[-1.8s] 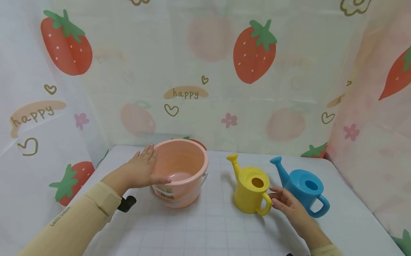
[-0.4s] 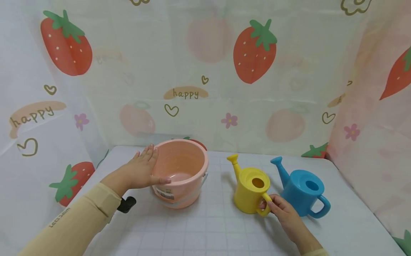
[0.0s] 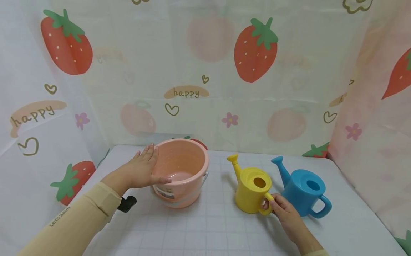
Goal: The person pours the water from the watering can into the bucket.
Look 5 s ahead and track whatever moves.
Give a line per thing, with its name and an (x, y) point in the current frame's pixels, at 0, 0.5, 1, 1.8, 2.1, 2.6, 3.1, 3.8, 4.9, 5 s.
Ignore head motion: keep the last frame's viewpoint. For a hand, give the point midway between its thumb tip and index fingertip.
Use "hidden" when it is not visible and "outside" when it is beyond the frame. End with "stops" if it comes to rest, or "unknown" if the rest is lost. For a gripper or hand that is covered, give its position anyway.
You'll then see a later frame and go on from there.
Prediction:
yellow watering can: (252, 191) (254, 190) (253, 190) (253, 190) (252, 190) (252, 191) (257, 185) (262, 171) (256, 145) (255, 144)
right hand: (260, 194) (262, 189) (262, 188) (261, 188) (261, 189) (262, 188) (268, 181) (274, 168) (273, 143) (272, 141)

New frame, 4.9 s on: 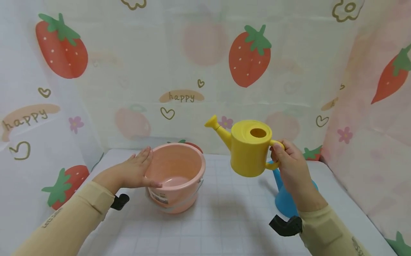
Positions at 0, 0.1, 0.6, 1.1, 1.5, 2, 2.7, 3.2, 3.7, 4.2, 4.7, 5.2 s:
yellow watering can: (250, 149) (249, 148) (245, 147) (239, 150) (235, 151) (233, 149) (234, 148) (235, 148) (235, 148) stops
right hand: (266, 146) (265, 145) (260, 142) (253, 142) (249, 141) (247, 138) (246, 136) (244, 135) (242, 134) (238, 133) stops

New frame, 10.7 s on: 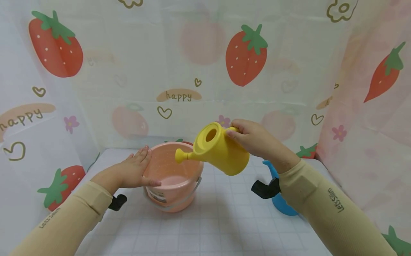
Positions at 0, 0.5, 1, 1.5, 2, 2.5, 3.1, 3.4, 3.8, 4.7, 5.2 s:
right hand: (225, 136) (223, 136) (222, 135) (221, 135) (222, 136) (220, 135) (219, 135) stops

